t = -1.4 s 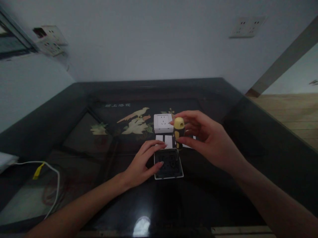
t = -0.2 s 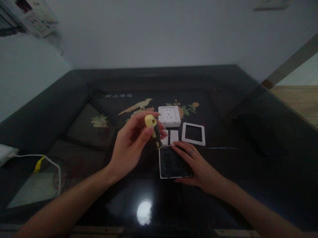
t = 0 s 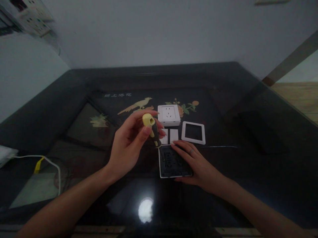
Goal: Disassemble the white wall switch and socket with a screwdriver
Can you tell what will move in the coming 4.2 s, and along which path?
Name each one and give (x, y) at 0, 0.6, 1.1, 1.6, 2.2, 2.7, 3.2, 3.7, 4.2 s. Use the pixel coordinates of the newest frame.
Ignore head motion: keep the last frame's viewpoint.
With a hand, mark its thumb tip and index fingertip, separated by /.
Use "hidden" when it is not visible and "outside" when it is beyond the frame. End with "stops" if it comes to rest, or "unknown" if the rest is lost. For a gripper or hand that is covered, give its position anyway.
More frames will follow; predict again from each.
yellow and black screwdriver: (152, 130) (160, 138) (161, 145) (169, 144) (163, 146) (162, 144) (161, 141) (161, 139) (166, 144)
left hand: (153, 127)/(156, 115) (158, 141)/(170, 116) (160, 152)/(172, 137) (179, 149)/(188, 135) (176, 151)/(177, 142) (170, 152)/(182, 133) (161, 148)/(185, 122) (163, 148)/(183, 123) (173, 152)/(177, 132)

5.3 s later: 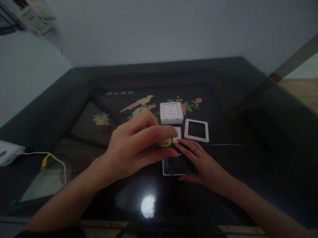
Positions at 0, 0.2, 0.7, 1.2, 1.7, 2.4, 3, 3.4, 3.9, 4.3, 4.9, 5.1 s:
yellow and black screwdriver: (165, 143) (170, 143) (167, 145) (163, 141) (167, 142) (163, 138) (166, 150) (165, 142) (169, 146) (165, 139) (167, 150) (168, 150)
left hand: (174, 150)/(178, 136) (176, 152)/(189, 134) (183, 155)/(187, 138) (179, 149)/(180, 134) (177, 151)/(178, 132) (174, 142)/(178, 129) (178, 151)/(180, 136) (170, 149)/(184, 130) (168, 150)/(188, 133) (167, 145)/(185, 127) (167, 156)/(191, 131) (174, 155)/(187, 137)

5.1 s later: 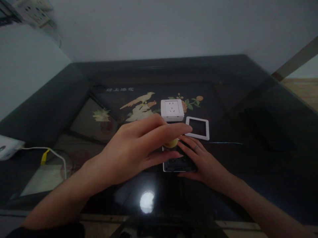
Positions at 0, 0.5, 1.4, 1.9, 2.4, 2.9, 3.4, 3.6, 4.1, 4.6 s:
yellow and black screwdriver: (171, 145) (168, 140) (135, 114) (147, 129) (149, 136) (156, 128) stops
black switch module: (179, 159) (179, 159) (179, 159) (178, 157) (179, 155) (188, 150) (192, 154) (194, 156) (199, 156) (202, 157)
left hand: (175, 151)/(189, 133) (173, 148)/(184, 131) (137, 115)/(138, 110) (147, 132)/(149, 124) (153, 134)/(154, 126) (175, 161)/(182, 145) (180, 157)/(188, 146) (182, 159)/(191, 148) (185, 157)/(197, 148) (187, 156)/(200, 150)
right hand: (179, 171)/(174, 140) (178, 173)/(168, 150) (174, 171)/(169, 151) (178, 168)/(171, 153) (185, 164)/(176, 153) (201, 147)/(189, 146) (204, 152)/(191, 149) (208, 156)/(193, 152) (207, 161)/(196, 146) (208, 161)/(202, 145)

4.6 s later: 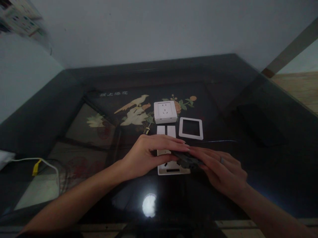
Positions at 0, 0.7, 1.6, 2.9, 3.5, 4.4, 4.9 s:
black switch module: (186, 159) (180, 155) (174, 142) (175, 143) (176, 143) (187, 187) (187, 178)
left hand: (178, 158)/(190, 151) (172, 143)/(173, 148) (173, 140)/(173, 140) (174, 144)/(170, 146) (174, 144)/(171, 145) (165, 186)/(179, 179) (174, 190)/(181, 166)
right hand: (199, 162)/(190, 146) (190, 145)/(181, 151) (181, 159)/(180, 140) (183, 157)/(178, 152) (182, 158)/(178, 153) (193, 179)/(186, 155) (204, 204)/(188, 151)

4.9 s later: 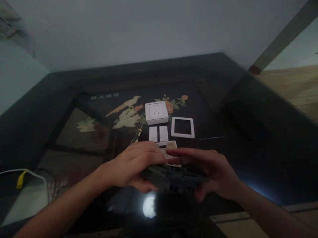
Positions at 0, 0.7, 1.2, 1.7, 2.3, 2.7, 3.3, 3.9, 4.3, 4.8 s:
black switch module: (175, 178) (111, 119) (112, 126) (118, 126) (119, 126) (119, 127) (116, 123) (113, 123) (117, 121) (114, 123)
left hand: (160, 192)/(169, 166) (109, 118)/(110, 119) (116, 128)/(112, 126) (123, 131)/(117, 123) (103, 134)/(103, 133) (103, 139)/(107, 134) (111, 141)/(116, 136) (111, 134)/(114, 132) (108, 120)/(105, 117) (109, 119)/(105, 114)
right hand: (191, 202)/(174, 151) (190, 146)/(176, 144) (181, 147)/(175, 145) (181, 146)/(174, 145) (152, 147)/(152, 142) (123, 133)/(124, 127) (119, 134)/(119, 127) (142, 128)/(139, 125) (168, 137)/(161, 129) (168, 138)/(160, 132)

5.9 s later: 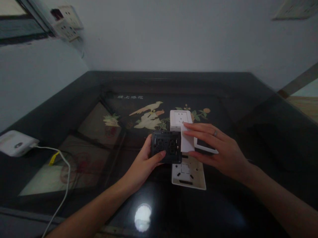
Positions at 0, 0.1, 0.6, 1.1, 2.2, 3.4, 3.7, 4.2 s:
black switch module: (166, 147) (167, 147) (168, 156) (165, 154) (165, 155) (162, 154) (163, 152) (188, 159)
white switch rocker cover: (187, 139) (188, 139) (190, 136) (190, 150) (174, 158) (170, 159) (172, 157) (203, 162)
left hand: (168, 151)/(163, 136) (168, 153)/(164, 136) (170, 163)/(167, 142) (167, 161)/(166, 152) (174, 159)/(170, 144) (172, 161)/(164, 150) (173, 159)/(165, 145) (176, 151)/(179, 141)
right hand: (189, 151)/(182, 134) (190, 149)/(183, 133) (192, 147)/(184, 130) (191, 162)/(181, 142) (179, 169)/(169, 154) (174, 169)/(165, 155) (176, 171)/(167, 148) (198, 154)/(187, 144)

